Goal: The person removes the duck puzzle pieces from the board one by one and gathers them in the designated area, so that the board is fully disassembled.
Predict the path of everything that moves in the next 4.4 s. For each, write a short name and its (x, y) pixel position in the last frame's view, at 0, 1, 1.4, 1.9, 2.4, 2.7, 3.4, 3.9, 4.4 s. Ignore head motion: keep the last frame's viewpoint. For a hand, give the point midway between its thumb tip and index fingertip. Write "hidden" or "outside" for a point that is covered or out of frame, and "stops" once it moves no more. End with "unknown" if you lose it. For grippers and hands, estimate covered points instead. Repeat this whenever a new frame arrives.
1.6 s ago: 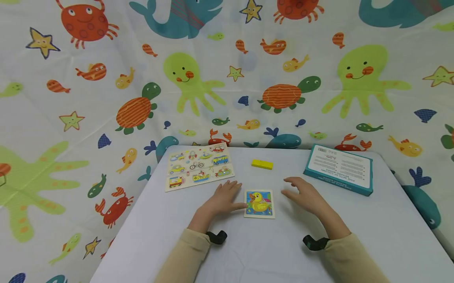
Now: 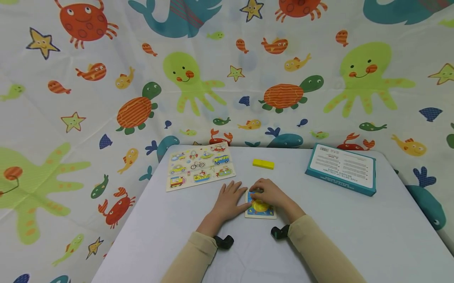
blue corner puzzle piece with orange patch: (252, 196) (252, 195) (252, 195) (253, 193) (270, 188) (281, 190) (289, 193) stops
right hand: (246, 195) (248, 193) (248, 192) (252, 190) (270, 186) (281, 187) (287, 190) (287, 190) (283, 187)

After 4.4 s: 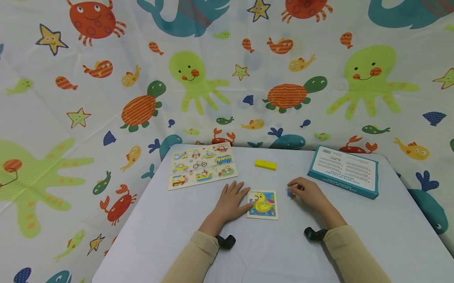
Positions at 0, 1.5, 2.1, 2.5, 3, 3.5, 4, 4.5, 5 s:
duck head puzzle piece: (262, 197) (261, 197) (262, 196) (261, 196) (260, 195) (260, 195) (260, 195) (263, 190) (278, 186)
right hand: (285, 188) (253, 195) (253, 197) (254, 194) (256, 192) (255, 192) (256, 193) (259, 186) (275, 182)

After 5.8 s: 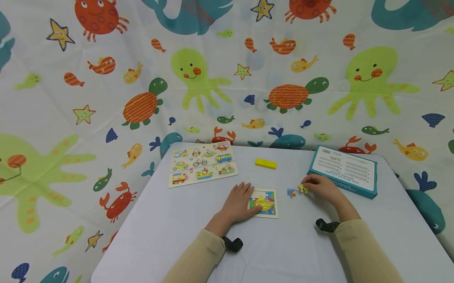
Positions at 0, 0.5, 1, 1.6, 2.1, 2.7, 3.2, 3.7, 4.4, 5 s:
right hand: (299, 184) (301, 188) (300, 190) (299, 188) (287, 184) (266, 192) (264, 197) (263, 196) (263, 196) (274, 187)

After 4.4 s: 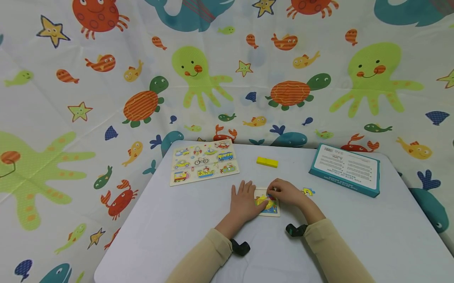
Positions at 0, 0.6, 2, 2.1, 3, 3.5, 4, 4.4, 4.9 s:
blue corner puzzle piece with pink and green patches: (272, 194) (279, 189) (322, 192) stops
right hand: (265, 194) (275, 185) (318, 189) (318, 189) (310, 186) (274, 188) (254, 193) (252, 196) (253, 197)

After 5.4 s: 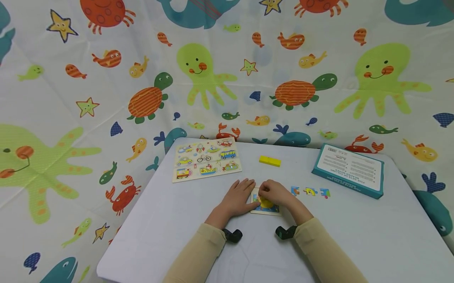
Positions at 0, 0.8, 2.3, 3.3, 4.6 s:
blue and yellow edge puzzle piece: (258, 200) (263, 195) (297, 201) (297, 202) hidden
right hand: (256, 195) (261, 190) (295, 199) (288, 194) (261, 195)

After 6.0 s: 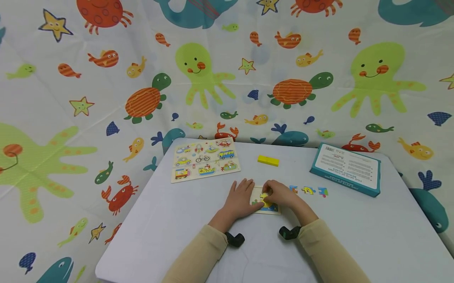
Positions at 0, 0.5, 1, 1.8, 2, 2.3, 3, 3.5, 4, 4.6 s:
yellow duck body puzzle piece: (265, 197) (265, 196) (264, 196) (264, 196) (265, 196) (267, 194) (294, 194) (308, 200) (310, 204) (309, 204)
right hand: (261, 197) (260, 198) (260, 197) (260, 196) (261, 196) (263, 193) (292, 188) (305, 193) (306, 198) (306, 198)

